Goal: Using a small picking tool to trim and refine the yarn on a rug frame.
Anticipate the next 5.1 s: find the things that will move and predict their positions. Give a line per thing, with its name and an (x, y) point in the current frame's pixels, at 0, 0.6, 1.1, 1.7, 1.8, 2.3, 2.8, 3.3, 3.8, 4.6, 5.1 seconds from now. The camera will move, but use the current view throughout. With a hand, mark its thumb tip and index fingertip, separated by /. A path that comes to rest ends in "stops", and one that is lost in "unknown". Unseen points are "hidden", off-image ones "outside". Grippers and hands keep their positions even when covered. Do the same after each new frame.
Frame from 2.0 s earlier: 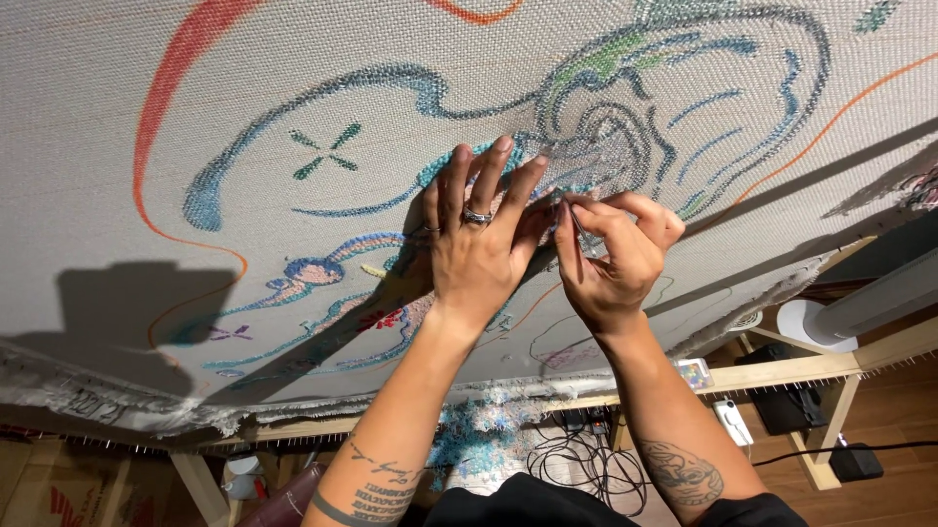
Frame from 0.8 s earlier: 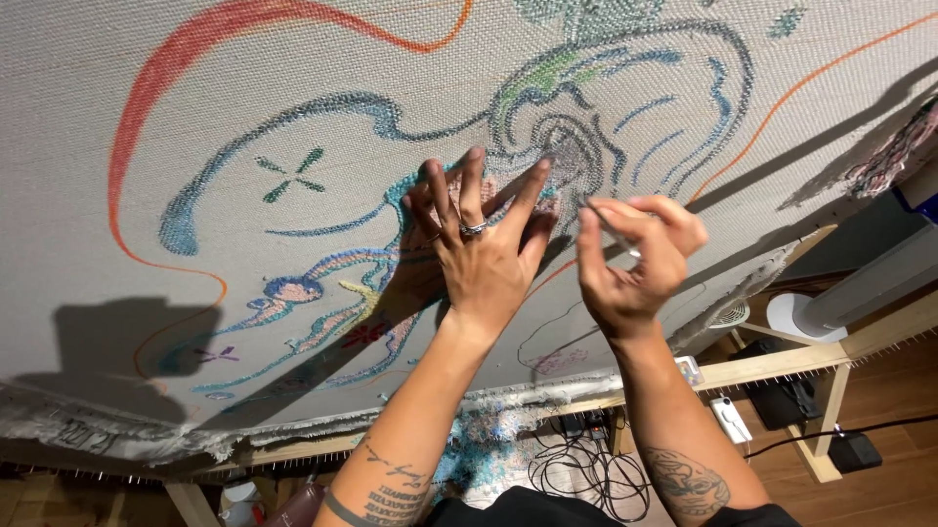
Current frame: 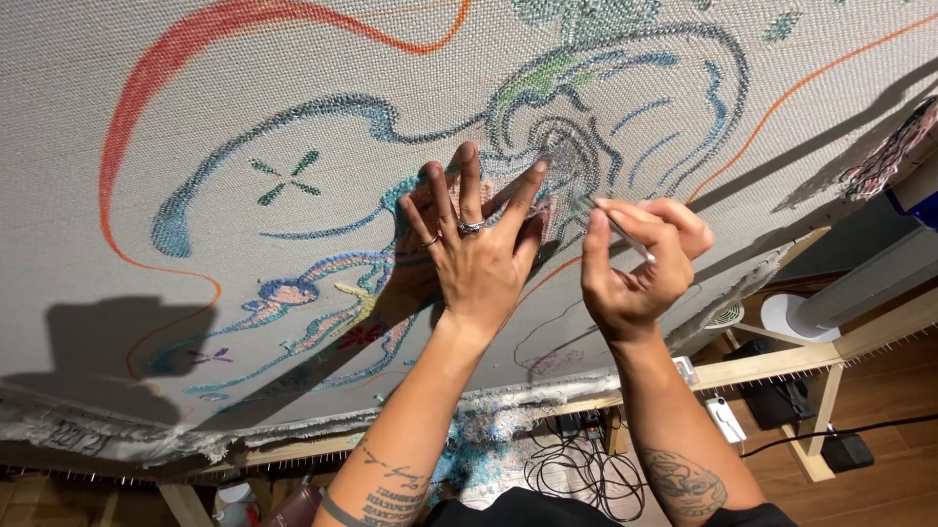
small metal tweezers: (621, 231) (605, 229) (568, 227) (568, 229) (568, 229) (571, 232) (585, 236) (579, 237) (576, 232) (642, 230) (621, 223)
left hand: (542, 220)/(551, 170) (540, 223)/(548, 170) (537, 225)/(548, 172) (535, 223)/(546, 171) (537, 221)/(547, 170) (536, 222)/(548, 172) (539, 218)/(546, 173) (537, 219)/(549, 175) (544, 219)/(550, 172) (555, 203)/(552, 206) (530, 229)/(530, 233)
right hand: (590, 206)/(602, 213) (581, 203)/(589, 210) (543, 210)/(554, 214) (542, 221)/(556, 210) (541, 221)/(554, 212) (549, 222)/(558, 218) (564, 220)/(571, 223) (558, 217)/(562, 227) (557, 218)/(565, 219) (615, 221)/(628, 220) (605, 222)/(614, 212)

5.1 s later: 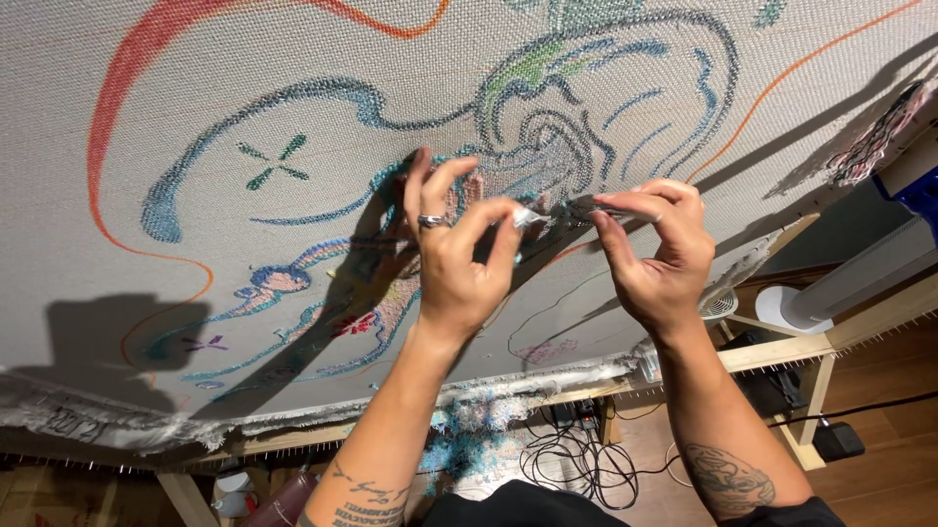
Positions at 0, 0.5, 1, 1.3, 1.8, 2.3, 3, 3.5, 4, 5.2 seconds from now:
small metal tweezers: (610, 211) (570, 222) (591, 230) (580, 227) (564, 219) (573, 225) (562, 221) (574, 234) (569, 221) (561, 215)
left hand: (518, 216)/(519, 221) (536, 226)/(520, 222) (535, 198)/(535, 194) (522, 201)/(520, 204) (525, 223)/(523, 199) (533, 205)/(542, 165) stops
right hand: (594, 210)/(603, 199) (554, 209)/(555, 204) (570, 224)/(575, 220) (555, 214)/(560, 208) (541, 200)/(546, 200) (552, 209)/(558, 206) (543, 212)/(551, 202) (550, 219)/(554, 215) (549, 205)/(553, 201) (543, 201)/(552, 198)

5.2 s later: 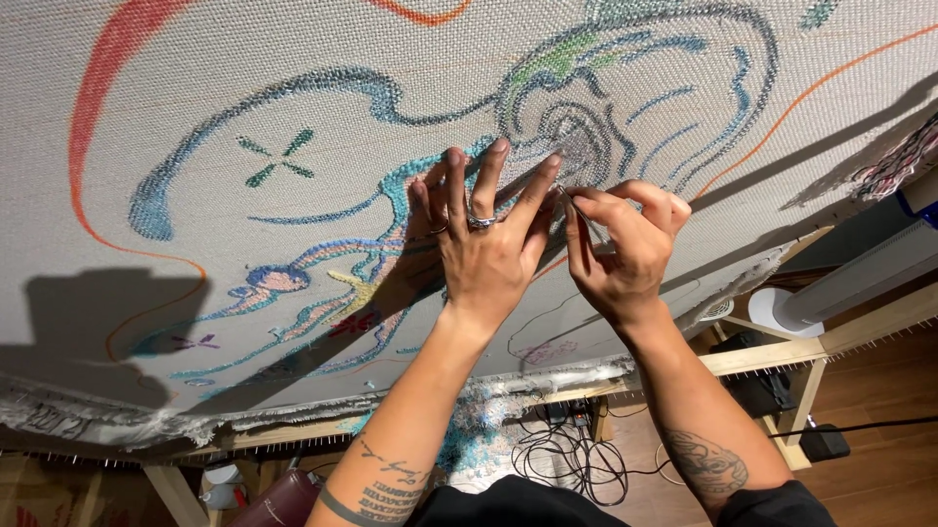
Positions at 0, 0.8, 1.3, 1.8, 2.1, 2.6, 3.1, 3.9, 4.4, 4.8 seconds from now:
small metal tweezers: (583, 218) (578, 217) (576, 219) (624, 227) (576, 220) (605, 231) (599, 225) (599, 241) (595, 226) (613, 241)
right hand: (565, 203)/(575, 200) (560, 201)/(565, 204) (557, 207)/(568, 209) (604, 206)/(613, 210) (557, 204)/(565, 206) (585, 211)/(594, 213) (583, 202)/(588, 205) (580, 224)/(586, 224) (575, 205)/(583, 205) (585, 224)/(594, 217)

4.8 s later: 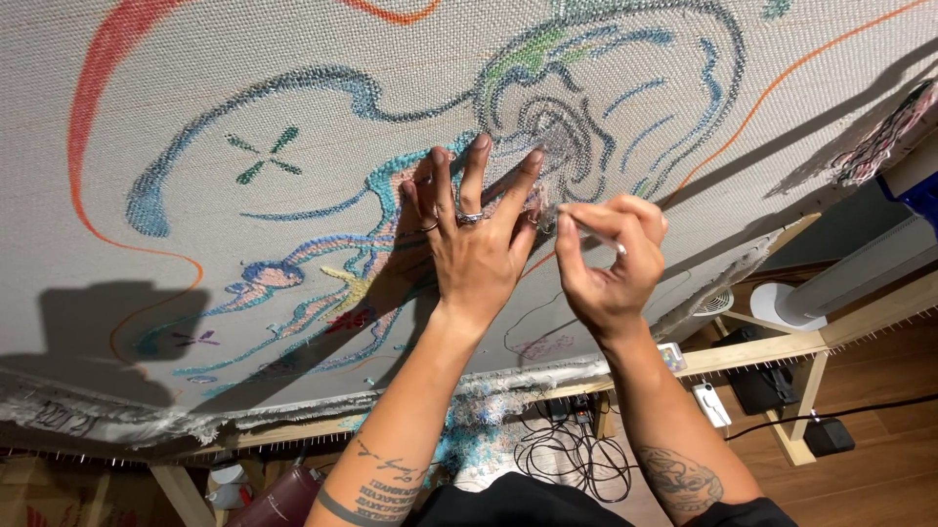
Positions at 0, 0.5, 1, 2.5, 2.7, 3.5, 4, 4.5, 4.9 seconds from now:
small metal tweezers: (591, 230) (577, 209) (573, 210) (571, 212) (570, 213) (583, 236) (605, 231) (634, 216) (646, 221)
left hand: (535, 205)/(546, 159) (537, 208)/(546, 160) (538, 206)/(544, 161) (539, 207)/(545, 163) (539, 206)/(545, 162) (537, 204)/(542, 177) (519, 198)/(518, 192) (559, 240)/(545, 203) (543, 243)/(546, 236)
right hand: (564, 214)/(572, 206) (554, 199)/(564, 193) (550, 196)/(562, 194) (550, 200)/(562, 194) (551, 200)/(560, 196) (554, 222)/(570, 217) (582, 218)/(594, 215) (614, 213)/(616, 203) (631, 217)/(630, 207)

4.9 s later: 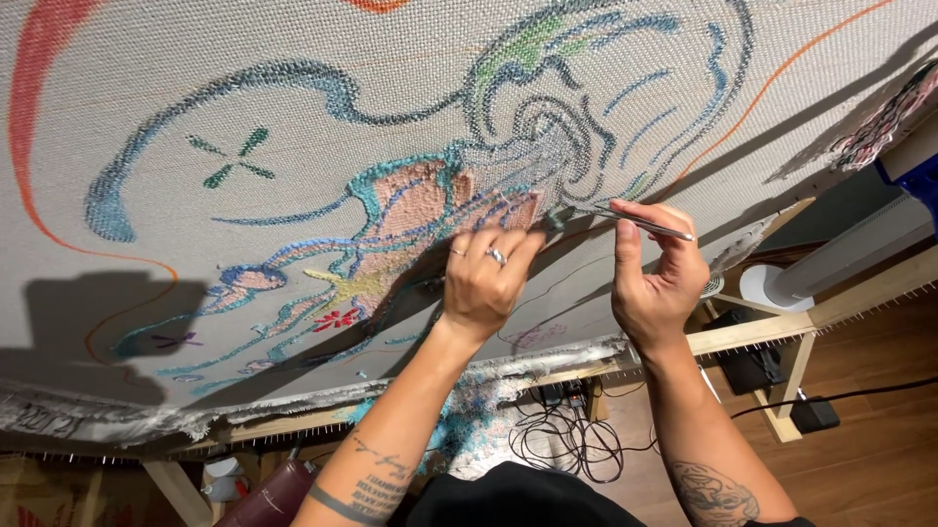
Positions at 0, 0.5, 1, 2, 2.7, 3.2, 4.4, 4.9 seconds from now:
small metal tweezers: (639, 221) (635, 222) (639, 225) (589, 220) (567, 214) (561, 218) (565, 220) (558, 217)
left hand: (533, 241)/(537, 234) (548, 227)/(550, 219) (530, 234)/(529, 228) (513, 267)/(506, 263) (524, 197)/(526, 148) (508, 183)/(528, 142) (528, 194)/(527, 140) (538, 200)/(532, 141)
right hand: (624, 216)/(623, 206) (615, 222)/(614, 212) (626, 227)/(625, 216) (563, 211)/(572, 199) (551, 198)/(548, 183) (542, 205)/(540, 187) (542, 201)/(545, 199) (537, 201)/(541, 196)

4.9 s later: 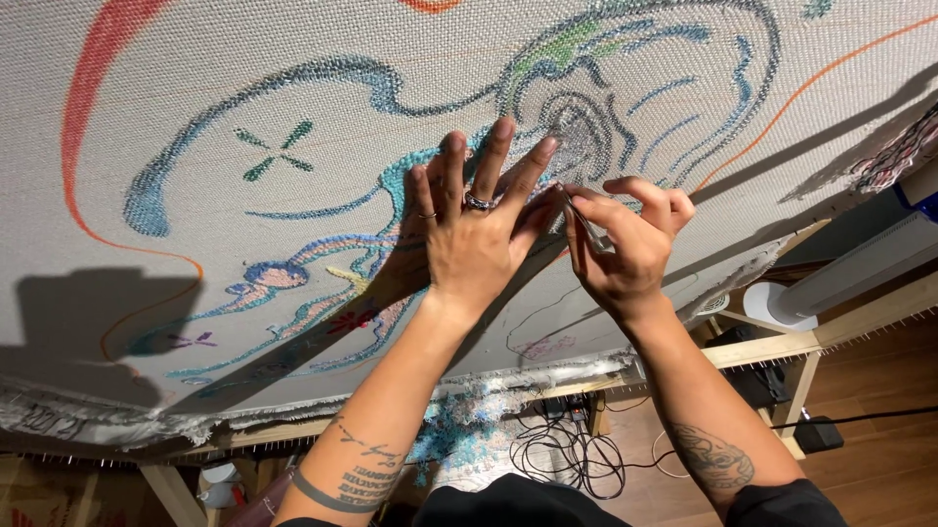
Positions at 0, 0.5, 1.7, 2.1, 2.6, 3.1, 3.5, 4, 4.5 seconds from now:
small metal tweezers: (585, 221) (636, 225) (577, 215) (590, 220) (586, 220) (568, 214) (594, 232) (590, 231) (569, 219)
left hand: (560, 205)/(560, 148) (554, 211)/(556, 162) (541, 254)/(544, 190) (556, 248)/(543, 189) (539, 268)/(542, 191) (549, 258)/(543, 191) (553, 253)/(542, 191) (553, 254)/(543, 193) (538, 275)/(545, 192)
right hand: (565, 205)/(569, 200) (613, 205)/(618, 202) (563, 196)/(567, 203) (576, 202)/(584, 204) (568, 199)/(571, 207) (556, 197)/(560, 205) (575, 209)/(582, 212) (574, 204)/(577, 210) (555, 196)/(561, 206)

